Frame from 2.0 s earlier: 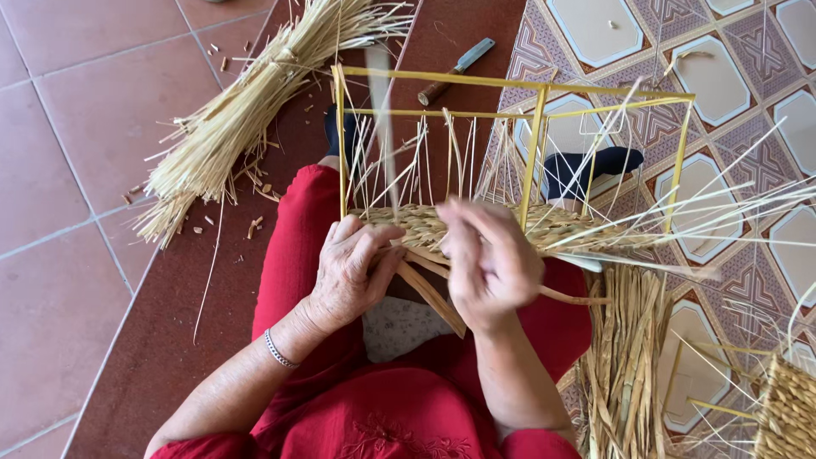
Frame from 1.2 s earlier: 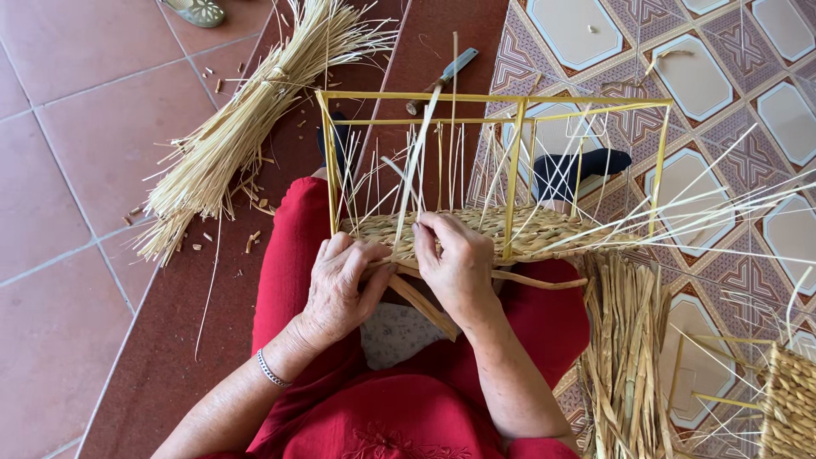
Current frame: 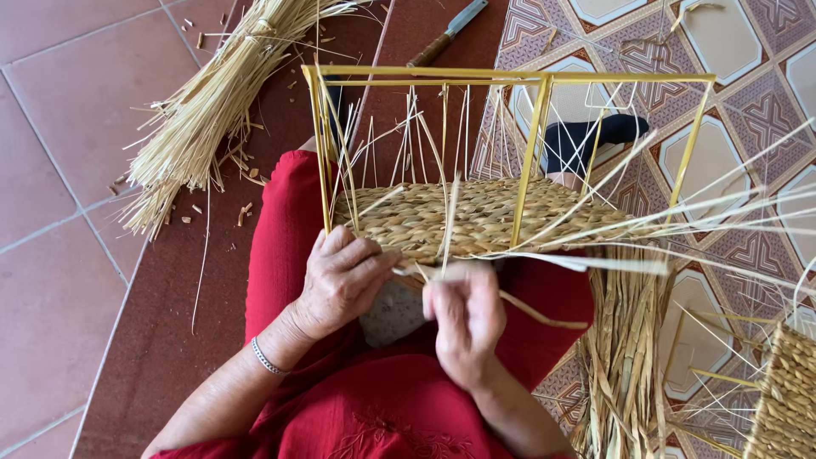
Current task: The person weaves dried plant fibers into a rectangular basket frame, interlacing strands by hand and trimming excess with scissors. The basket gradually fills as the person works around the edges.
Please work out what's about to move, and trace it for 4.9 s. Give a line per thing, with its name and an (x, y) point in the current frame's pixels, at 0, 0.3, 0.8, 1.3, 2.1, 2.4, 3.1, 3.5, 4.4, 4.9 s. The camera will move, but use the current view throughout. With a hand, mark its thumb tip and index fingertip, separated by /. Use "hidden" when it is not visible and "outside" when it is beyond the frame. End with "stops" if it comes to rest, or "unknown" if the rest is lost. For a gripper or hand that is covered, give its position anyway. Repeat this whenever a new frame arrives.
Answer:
woven basket with yellow rectangular frame: (497, 181) (503, 186) (507, 178) (510, 176) (507, 171) (500, 166) (499, 185) (498, 185) (516, 159) (516, 140)
left hand: (392, 269)/(396, 255) (395, 246)/(382, 224) (400, 234)/(378, 191) (405, 241)/(375, 194) (419, 254)/(413, 214) (411, 249)/(421, 228) (409, 291)/(424, 270) (407, 288)/(425, 266) (417, 180)/(421, 139) (351, 170)/(346, 140)
right hand: (439, 283)/(439, 275) (420, 170)/(420, 170) (428, 174)/(437, 152) (414, 290)/(421, 289) (438, 184)/(443, 173) (470, 218)/(470, 215) (438, 303)/(432, 298) (445, 312)/(439, 307) (434, 106)/(447, 74) (465, 229)/(490, 206)

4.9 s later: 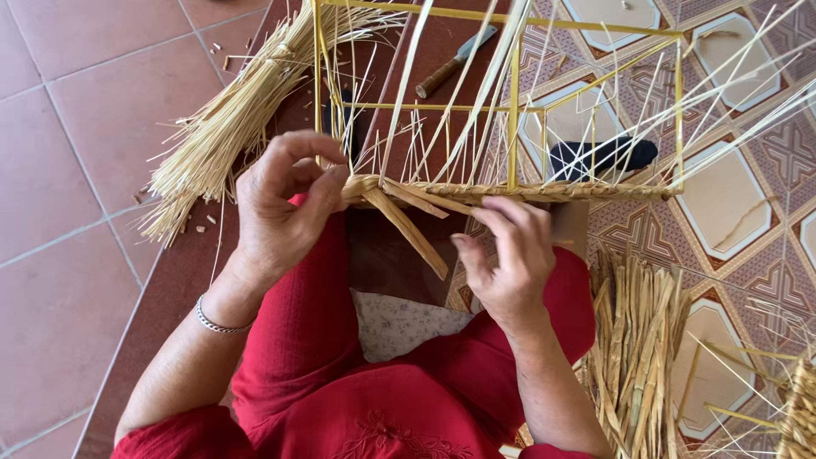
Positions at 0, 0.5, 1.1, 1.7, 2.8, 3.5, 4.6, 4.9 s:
left hand: (346, 169)/(341, 141) (389, 163)/(376, 166) (399, 187)/(417, 170) (422, 224)/(413, 195) (408, 195)/(411, 183) (410, 165)/(402, 123) (417, 185)/(417, 168) (421, 182)/(420, 161)
right hand: (455, 230)/(481, 210) (427, 207)/(455, 217) (422, 258)/(443, 244) (468, 208)/(495, 213) (449, 196)/(470, 190) (454, 198)/(474, 188) (455, 192)/(460, 169) (437, 201)/(437, 190)

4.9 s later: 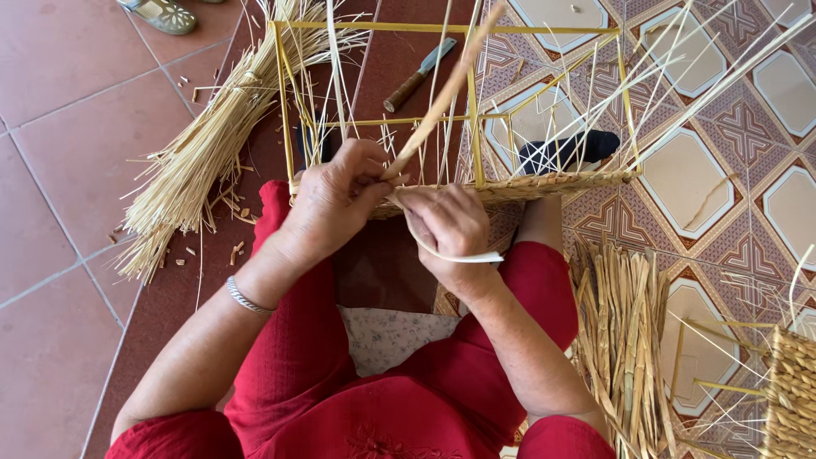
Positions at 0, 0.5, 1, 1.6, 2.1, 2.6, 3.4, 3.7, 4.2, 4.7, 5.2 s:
woven basket with yellow rectangular frame: (465, 147) (463, 136) (466, 140) (464, 142) (459, 154) (457, 149) (437, 167) (443, 159) (453, 162) (447, 159) (456, 164)
left hand: (387, 185)/(384, 165) (397, 187)/(399, 176) (397, 192)/(393, 182) (400, 149)/(393, 115) (302, 217)/(271, 175) (294, 178)/(290, 173) (302, 219)/(286, 190) (336, 204)/(325, 182) (321, 190)/(323, 178) (298, 180)/(302, 167) (302, 192)/(299, 184)
right hand: (405, 202)/(403, 191) (418, 181)/(437, 168) (409, 189)/(434, 185) (411, 181)/(439, 186) (626, 176)/(653, 169) (617, 172)/(633, 167) (627, 215)/(656, 206) (496, 221)/(499, 223) (436, 197)/(443, 185) (455, 192)/(459, 186) (434, 303)/(437, 297)

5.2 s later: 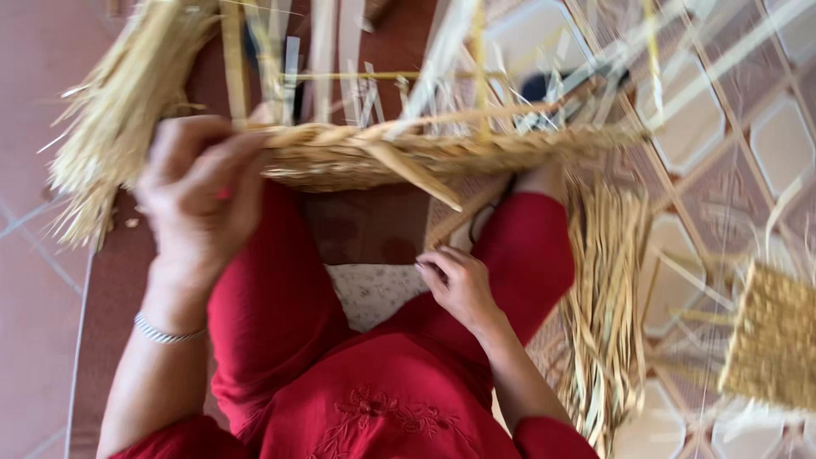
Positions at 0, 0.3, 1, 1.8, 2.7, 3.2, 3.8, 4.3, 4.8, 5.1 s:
woven basket with yellow rectangular frame: (453, 115) (447, 129) (471, 119) (453, 127) (443, 126) (441, 130) (433, 133) stops
dark metal scissors: (485, 219) (485, 219) (510, 206) (512, 213) (448, 259) (355, 246) (333, 239) (326, 215) (344, 215) (338, 223)
left hand: (263, 152)/(259, 142) (231, 168)/(239, 151) (257, 166)/(240, 131) (274, 175)/(270, 169) (281, 179)/(269, 164) (260, 196)/(245, 170) (281, 189)/(279, 168) (290, 184)/(282, 166) stops
right hand: (419, 265)/(422, 258) (435, 249)/(439, 246) (476, 230)/(494, 224) (490, 231)/(522, 225) (442, 267)/(440, 240) (340, 286)/(342, 215) (312, 257)/(333, 201) (309, 237)/(326, 185) (331, 244)/(351, 185) (320, 258)/(339, 188)

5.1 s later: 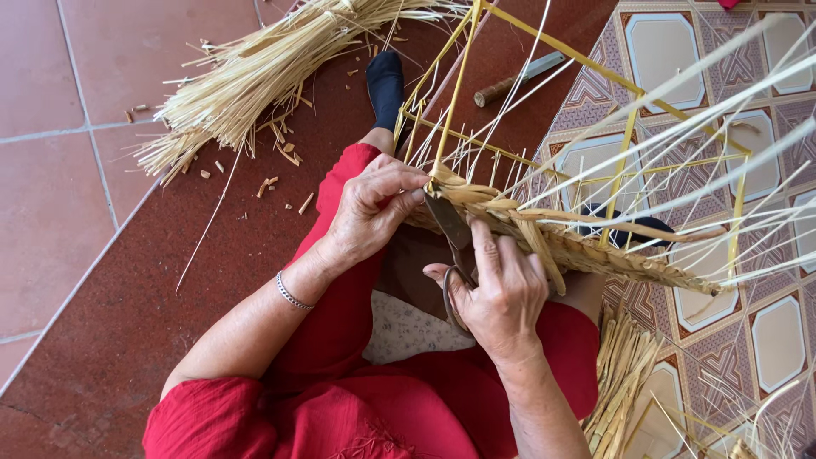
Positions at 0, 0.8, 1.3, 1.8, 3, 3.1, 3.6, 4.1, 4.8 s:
woven basket with yellow rectangular frame: (580, 207) (584, 206) (598, 205) (583, 191) (578, 188) (579, 189) (576, 187) (578, 190) (588, 203)
dark metal scissors: (459, 245) (456, 290) (492, 298) (514, 251) (526, 245) (521, 248) (521, 241) (482, 215) (443, 292)
left hand: (424, 195)/(427, 181) (438, 204)/(438, 170) (441, 180)/(443, 173) (437, 190)/(447, 177) (433, 194)/(454, 176) (435, 197)/(455, 178) (437, 189)/(458, 180) (438, 190)/(455, 179) (442, 171)/(431, 149)
right hand: (425, 267)/(476, 217) (436, 295)/(461, 265) (470, 314)/(491, 277) (498, 282)/(503, 225) (520, 282)/(520, 224) (523, 282)/(520, 224) (522, 267)/(517, 221) (523, 253)/(500, 206) (435, 308)/(447, 282)

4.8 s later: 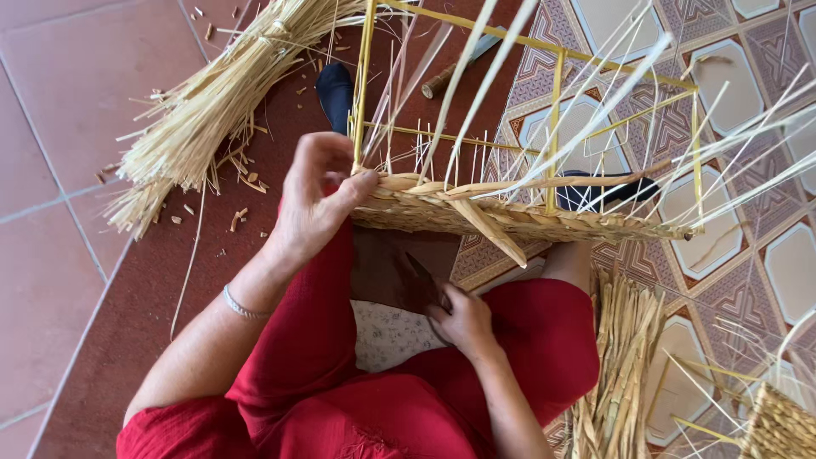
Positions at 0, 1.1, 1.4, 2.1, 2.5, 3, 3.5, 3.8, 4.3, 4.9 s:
woven basket with yellow rectangular frame: (523, 172) (540, 159) (535, 171) (425, 164) (435, 161) (545, 169) (548, 158) (538, 158) (541, 157) (542, 152)
flat dried fiber strand: hidden hidden hidden hidden hidden (615, 312) (601, 249) (596, 254) (606, 270) (595, 275)
left hand: (369, 175)/(356, 156) (470, 197)/(469, 178) (463, 172)/(456, 165) (345, 148)/(335, 144) (345, 148)/(336, 143) (457, 182)/(460, 175) (445, 205)/(456, 197) (456, 160)/(466, 127) (465, 175)/(491, 158) (472, 158)/(475, 132)
right hand: (428, 308)/(435, 280) (491, 178)/(514, 172) (481, 199)/(507, 209) (596, 291)/(603, 293) (606, 296)/(616, 300) (556, 256)/(568, 258) (475, 182)/(507, 194) (476, 197)/(507, 190) (494, 201)/(517, 190) (486, 194)/(494, 179)

